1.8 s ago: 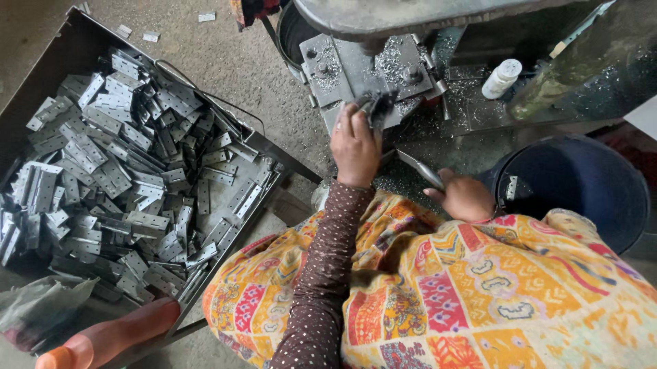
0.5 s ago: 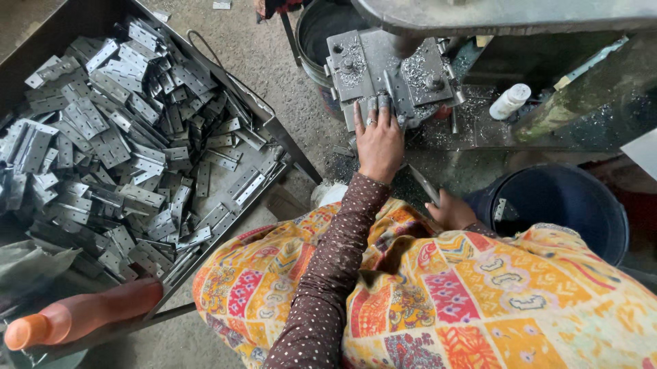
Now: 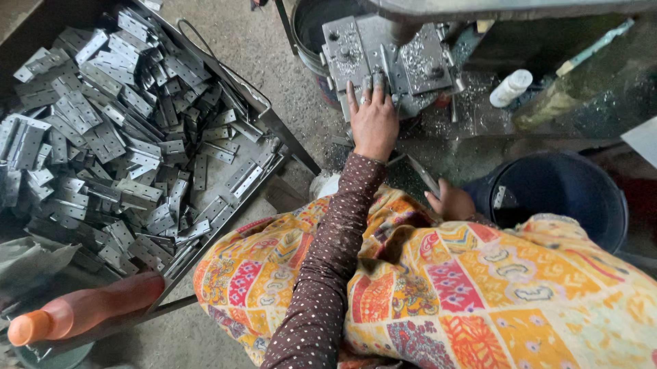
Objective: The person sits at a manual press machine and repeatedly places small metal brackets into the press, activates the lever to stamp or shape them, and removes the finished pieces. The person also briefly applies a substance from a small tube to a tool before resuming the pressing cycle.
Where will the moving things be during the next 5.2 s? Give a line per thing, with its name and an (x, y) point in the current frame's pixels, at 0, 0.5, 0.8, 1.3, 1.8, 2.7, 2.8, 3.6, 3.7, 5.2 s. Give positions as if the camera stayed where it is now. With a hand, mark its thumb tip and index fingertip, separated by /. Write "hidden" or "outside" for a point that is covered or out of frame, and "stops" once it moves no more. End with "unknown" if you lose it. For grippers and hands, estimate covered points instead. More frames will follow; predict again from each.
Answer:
bent metal press lever: (419, 169) (419, 172) (418, 170) (417, 166) (416, 173) (434, 159) (440, 160) (436, 160) (438, 167) (443, 158)
steel hinge with holes: (385, 68) (382, 67) (380, 65) (379, 52) (379, 54) (400, 46) stops
left hand: (388, 111)/(381, 98) (389, 99)/(383, 85) (389, 103)/(384, 93) (387, 100)/(383, 83) (391, 90)/(384, 78) (187, 174)/(178, 172) (169, 187)/(154, 181) (184, 178)/(166, 172) (177, 173)/(160, 167) (271, 166)/(270, 149)
right hand: (426, 200)/(437, 191) (429, 196)/(446, 188) (427, 196)/(442, 189) (426, 196)/(438, 190) (424, 197)/(438, 190) (443, 187)/(460, 185) (448, 187)/(466, 186) (450, 190)/(474, 189) (450, 196)/(472, 191) (459, 186)/(476, 182)

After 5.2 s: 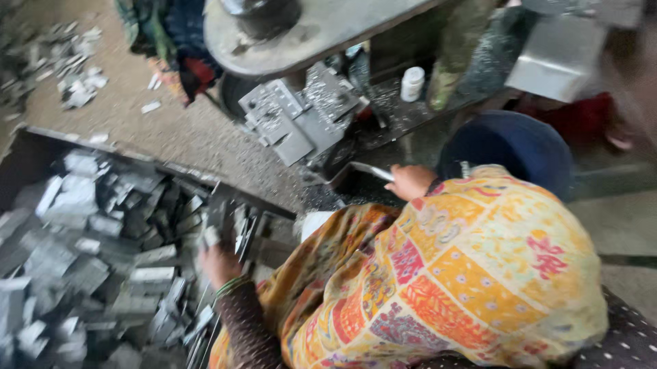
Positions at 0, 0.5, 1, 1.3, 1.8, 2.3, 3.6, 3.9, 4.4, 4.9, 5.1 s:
bent metal press lever: (366, 169) (371, 168) (370, 171) (365, 170) (372, 176) (371, 179) (371, 182) (371, 178) (371, 180) (368, 174) (368, 175)
steel hinge with holes: (218, 218) (242, 138) (315, 144) (314, 129) (307, 120) (305, 117) (292, 106) (296, 107) (285, 93) (323, 140) (317, 134)
left hand: (218, 238)/(212, 224) (274, 176)/(267, 160) (326, 170)/(311, 144) (329, 150)/(314, 132) (319, 142)/(309, 129) (320, 139)/(309, 130) (302, 128)/(298, 119) (305, 130)/(301, 121) (298, 121)/(296, 113) (323, 157)/(318, 147) (316, 145)/(307, 139)

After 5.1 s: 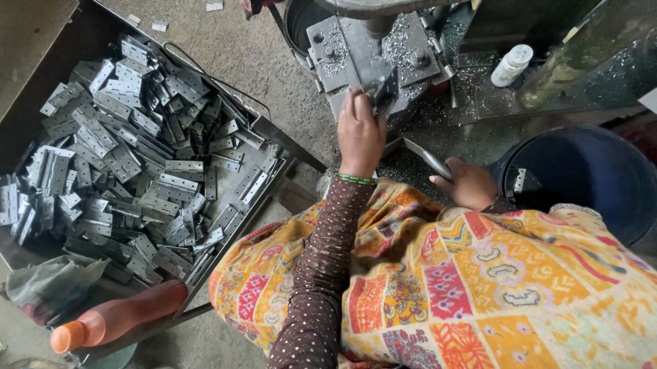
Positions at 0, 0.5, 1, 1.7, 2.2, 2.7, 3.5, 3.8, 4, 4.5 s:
steel hinge with holes: (382, 94) (361, 88) (377, 73) (373, 71) (371, 59) (372, 63) (363, 40) stops
left hand: (377, 107)/(370, 96) (369, 116)/(350, 92) (390, 100)/(375, 80) (384, 102)/(372, 81) (376, 87)/(371, 71) (376, 85)/(372, 73) (378, 74)/(368, 67) (383, 69)/(370, 54) (372, 84)/(370, 66) (238, 171)/(234, 162)

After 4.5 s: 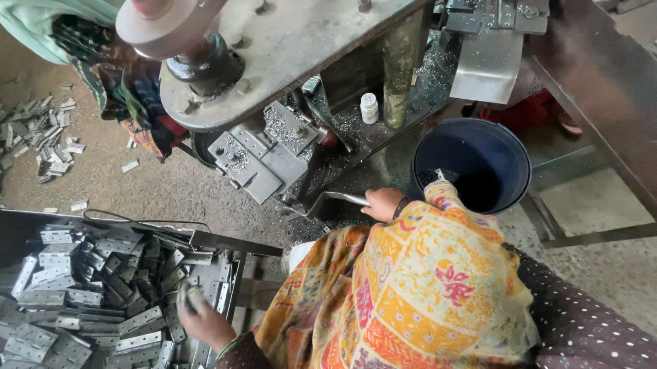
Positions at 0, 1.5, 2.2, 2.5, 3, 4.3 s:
bent metal press lever: (339, 196) (352, 196) (354, 194) (348, 198) (346, 199) (341, 200)
steel hinge with holes: hidden (132, 327) (145, 328) (196, 254) (256, 183) (272, 166)
left hand: (192, 293)/(186, 286) (164, 315)/(136, 324) (138, 340)/(123, 345) (184, 271)/(173, 259) (276, 208)/(251, 188) (288, 181)/(272, 169)
right hand: (364, 211)/(373, 203) (376, 217)/(394, 207) (376, 209)/(390, 199) (369, 213)/(384, 202) (367, 217)/(380, 202) (364, 214)/(375, 200)

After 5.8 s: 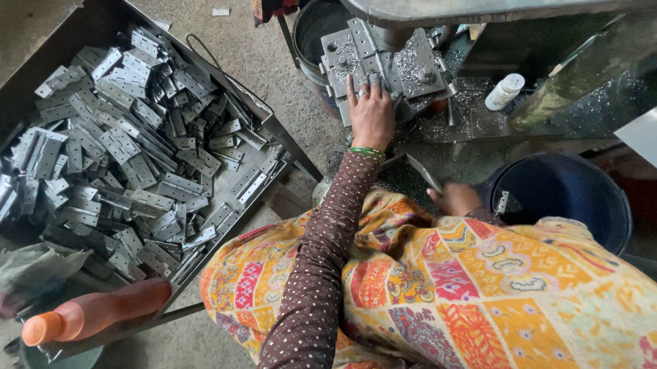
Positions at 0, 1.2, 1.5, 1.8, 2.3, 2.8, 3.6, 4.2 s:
bent metal press lever: (419, 168) (418, 161) (418, 167) (418, 156) (408, 151) (403, 155) (417, 160) (414, 164)
steel hinge with holes: (381, 75) (373, 44) (375, 45) (387, 81) (368, 87) (351, 84) (383, 84) (380, 77)
left hand: (383, 97)/(380, 88) (374, 68)/(373, 55) (374, 67)/(373, 56) (388, 108)/(384, 90) (366, 93)/(362, 90) (340, 106)/(332, 93) (397, 104)/(379, 84) (383, 104)/(377, 86)
right hand: (428, 191)/(445, 189) (432, 187)/(447, 185) (429, 189)/(443, 188) (432, 183)/(449, 179) (422, 178)/(432, 175) (417, 185)/(431, 182) (429, 184)/(448, 181) (425, 188)/(439, 186)

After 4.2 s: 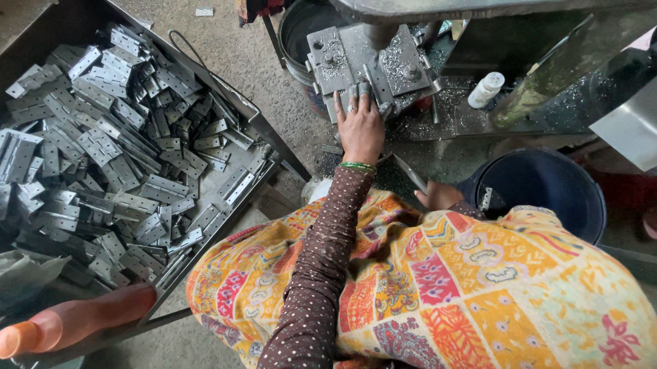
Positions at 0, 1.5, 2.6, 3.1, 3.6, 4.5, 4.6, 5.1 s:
bent metal press lever: (406, 168) (407, 164) (413, 166) (416, 158) (413, 158) (410, 162) (410, 162) (407, 157)
steel hinge with holes: (371, 85) (363, 66) (359, 51) stops
steel hinge with holes: hidden hidden hidden hidden (151, 228) (372, 110) (372, 105) (371, 89)
left hand: (374, 111)/(368, 94) (370, 90)/(365, 79) (353, 136)/(349, 117) (166, 214)/(141, 220) (156, 220)/(147, 221) (361, 134)/(346, 115) (367, 147)/(349, 123) (374, 114)/(367, 95)
right hand: (417, 192)/(430, 190) (417, 188)/(431, 184) (418, 189)/(440, 195) (428, 191)/(455, 191) (423, 187)/(443, 185) (421, 189)/(443, 187) (420, 189)/(442, 186) (422, 184)/(443, 177)

